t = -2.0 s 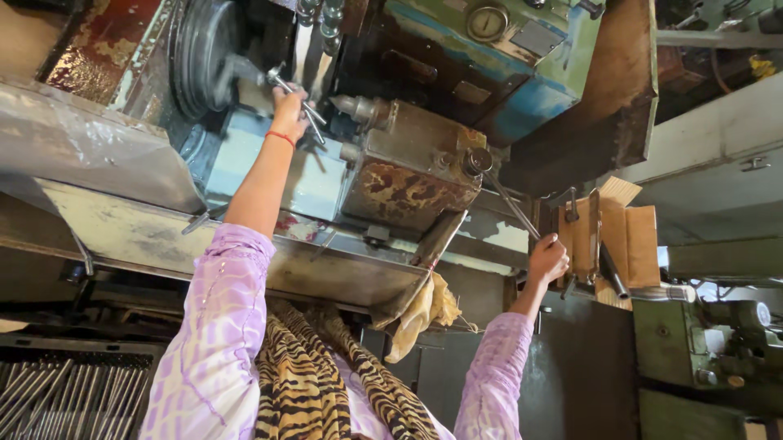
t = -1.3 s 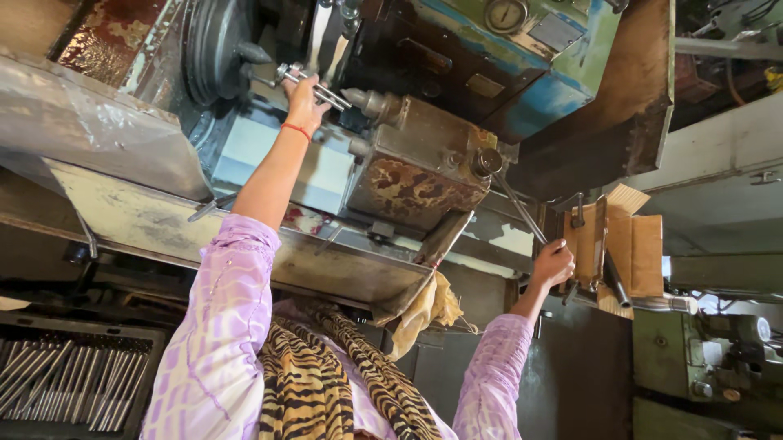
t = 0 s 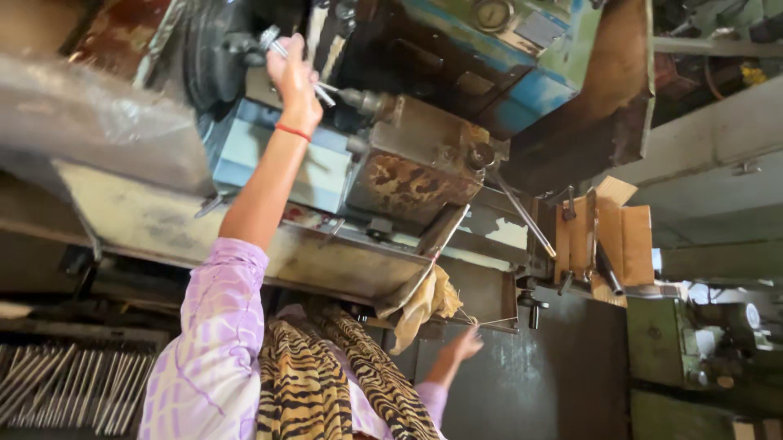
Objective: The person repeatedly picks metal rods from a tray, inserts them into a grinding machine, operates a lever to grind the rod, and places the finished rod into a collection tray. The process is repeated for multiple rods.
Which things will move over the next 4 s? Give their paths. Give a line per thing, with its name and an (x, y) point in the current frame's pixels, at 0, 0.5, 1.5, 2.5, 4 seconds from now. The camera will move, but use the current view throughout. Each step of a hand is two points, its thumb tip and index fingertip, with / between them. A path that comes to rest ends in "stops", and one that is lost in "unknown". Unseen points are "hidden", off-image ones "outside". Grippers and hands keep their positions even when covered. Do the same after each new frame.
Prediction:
steel ring clamp with handle: (270, 39) (202, 214) outside (122, 356) (244, 369)
steel rod: (305, 76) (196, 225) outside hidden hidden
left hand: (295, 39)/(287, 43) (225, 217)/(217, 233) (10, 422)/outside (58, 409)/(41, 386) (64, 385)/(67, 390)
right hand: (479, 307)/(489, 308) (412, 333)/(416, 325) (34, 403)/(36, 413) (147, 368)/(156, 355) (256, 380)/(260, 368)

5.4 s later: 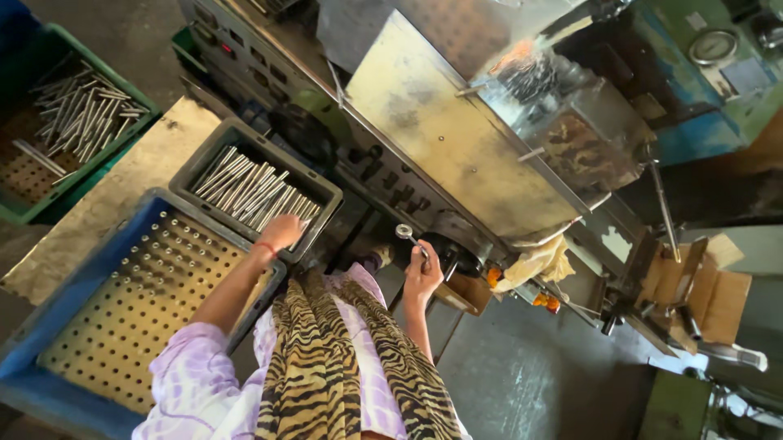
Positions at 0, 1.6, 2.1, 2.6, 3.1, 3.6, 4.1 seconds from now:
steel ring clamp with handle: (409, 236) (373, 237) (345, 214) (372, 220) (384, 211) (408, 228) (435, 206)
steel rod: hidden hidden (330, 225) (358, 225) (359, 234) (393, 237) (411, 228)
left hand: (313, 224)/(300, 229) (172, 250)/(167, 261) (331, 226)/(330, 201) (377, 229)/(371, 209) (393, 219)/(389, 211) (421, 242)/(416, 228) (445, 219)/(445, 209)
right hand: (416, 248)/(419, 242) (382, 248)/(384, 241) (371, 224)/(365, 216) (401, 239)/(394, 230) (414, 235)/(406, 235) (427, 251)/(432, 240) (448, 230)/(452, 230)

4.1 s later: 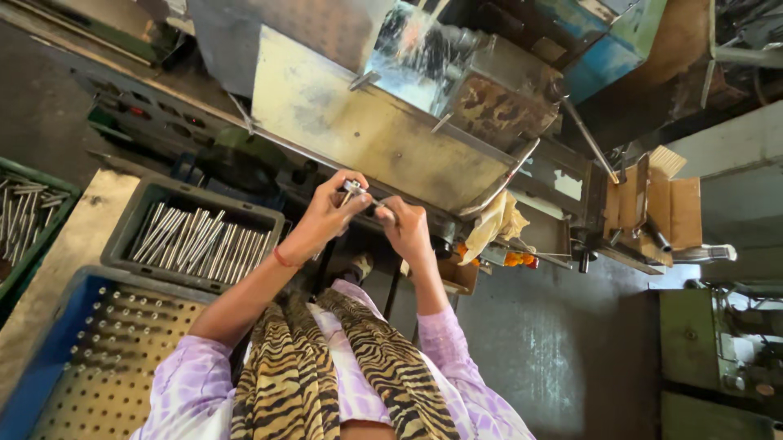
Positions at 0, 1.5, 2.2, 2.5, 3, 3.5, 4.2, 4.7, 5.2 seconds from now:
steel ring clamp with handle: (356, 189) (415, 21) (413, 3) (392, 2) (399, 1) (398, 2) outside hidden hidden
steel ring clamp with handle: hidden outside (410, 1) (384, 7) (389, 7) (387, 7) (391, 58) (275, 151) (252, 197)
steel rod: hidden (422, 15) (423, 30) (407, 23) (412, 21) (410, 20) (388, 89) (289, 170) (269, 195)
steel rod: (336, 216) (422, 48) (433, 29) (419, 19) (423, 16) (423, 15) (422, 11) (422, 11) hidden
small metal snap gauge: hidden hidden hidden hidden hidden hidden hidden (442, 113) (285, 192)
left hand: (366, 198)/(365, 188) (430, 10)/(417, 1) (437, 3)/outside (421, 3)/outside outside (420, 1)/outside (402, 63)/(397, 79) (266, 135)/(277, 136) (241, 173)/(239, 165)
right hand: (378, 210)/(384, 209) (605, 153)/(600, 170) (612, 155)/(605, 169) (615, 153)/(606, 169) (608, 159)/(601, 174) (613, 156)/(608, 170) (509, 253)/(502, 258) (431, 105)/(443, 114) (280, 192)/(283, 197)

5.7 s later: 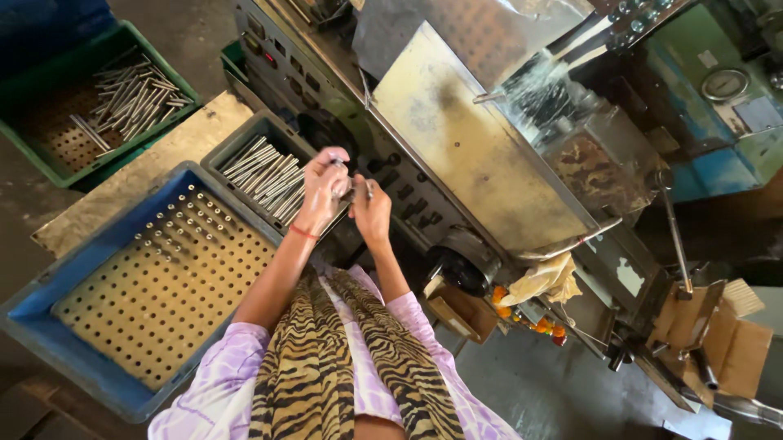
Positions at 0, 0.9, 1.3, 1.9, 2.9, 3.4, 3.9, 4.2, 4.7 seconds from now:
steel ring clamp with handle: (335, 165) (322, 181) (299, 148) (336, 168) (338, 156) (389, 208) (381, 222) (361, 207) (353, 200)
steel rod: (349, 181) (360, 193) (327, 178) (350, 178) (330, 169) (264, 216) (189, 222) hidden hidden
steel rod: hidden hidden hidden hidden hidden hidden hidden (245, 236) (338, 233)
small metal snap gauge: (367, 188) (387, 204) (566, 180) hidden hidden hidden hidden hidden hidden
left hand: (339, 163)/(338, 158) (330, 150)/(332, 153) (318, 142)/(316, 148) (358, 162)/(349, 178) (341, 172)/(338, 179) (266, 215)/(263, 210) (208, 221)/(201, 228) (235, 203)/(245, 192) (356, 206)/(354, 189)
right hand: (356, 179)/(354, 195) (393, 198)/(386, 202) (559, 165)/(556, 174) (431, 183)/(426, 188) (362, 164)/(361, 161) (405, 214)/(405, 212) (393, 229)/(393, 224) (380, 215)/(378, 209) (377, 216)/(374, 208)

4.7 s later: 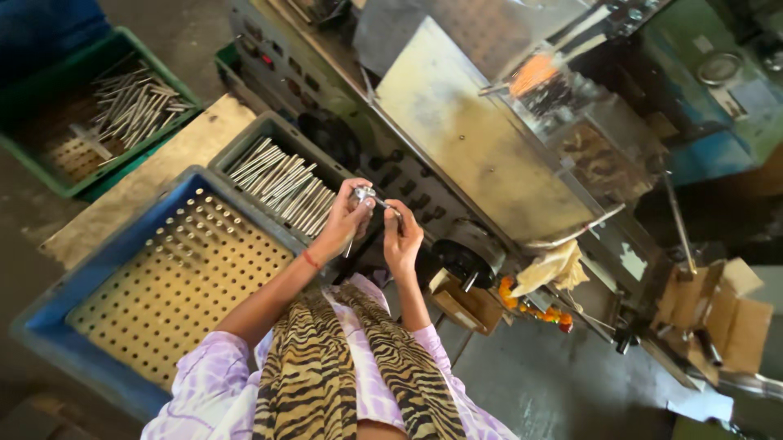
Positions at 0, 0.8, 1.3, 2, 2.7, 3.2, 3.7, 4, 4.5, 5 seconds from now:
steel ring clamp with handle: hidden hidden hidden hidden hidden hidden (538, 42) (538, 42) (555, 41) (533, 47)
steel ring clamp with handle: (368, 196) (397, 202) (411, 213) (425, 207) (479, 173) (555, 73) (539, 58) (536, 57) (564, 39) (538, 47)
steel rod: (355, 229) (377, 226) (401, 222) (402, 243) (456, 198) (552, 102) (546, 86) (548, 80) (577, 65) (557, 64)
left hand: (371, 201)/(369, 185) (412, 212)/(406, 208) (430, 223)/(424, 217) (440, 212)/(433, 209) (494, 177)/(488, 178) (573, 76)/(562, 69) (563, 54)/(555, 45) (560, 53)/(551, 45) (584, 51)/(573, 40) (561, 52)/(546, 41)
right hand: (392, 210)/(389, 203) (417, 223)/(422, 219) (432, 237)/(433, 230) (450, 242)/(449, 244) (496, 210)/(496, 216) (701, 225)/(703, 240) (699, 244)/(683, 261) (691, 252)/(675, 268) (702, 249)/(686, 261) (704, 248)/(691, 258)

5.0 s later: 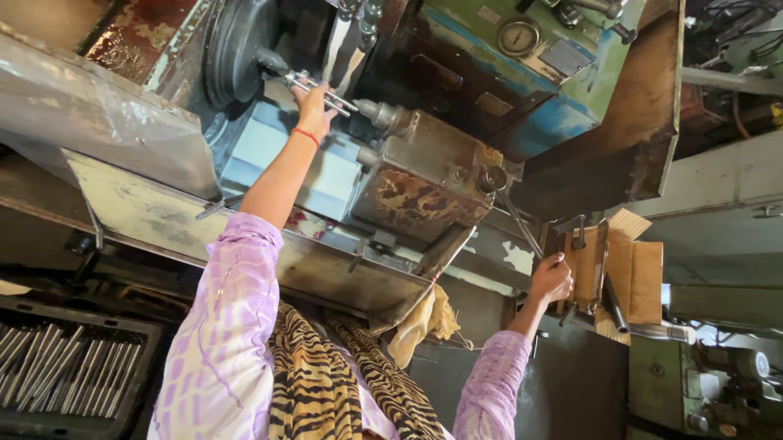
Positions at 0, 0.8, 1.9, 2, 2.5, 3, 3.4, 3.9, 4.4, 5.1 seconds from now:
steel ring clamp with handle: (290, 81) (293, 58) (45, 358) (10, 378) outside outside (81, 356) (173, 371) (149, 398) (22, 430)
steel rod: (321, 99) (325, 91) (46, 356) (17, 373) outside outside outside outside outside hidden
left hand: (328, 76)/(307, 65) (320, 53)/(309, 58) (69, 334)/(70, 363) (37, 346)/(45, 375) outside outside (50, 391)/(33, 372) outside outside outside/(4, 422)
right hand: (562, 250)/(556, 259) (498, 323)/(490, 325) (106, 350)/(105, 364) (64, 366)/(66, 380) (12, 397)/(4, 401) outside (124, 360)/(127, 352) (196, 374)/(202, 363) (171, 400)/(178, 385) (75, 414)/(74, 400)

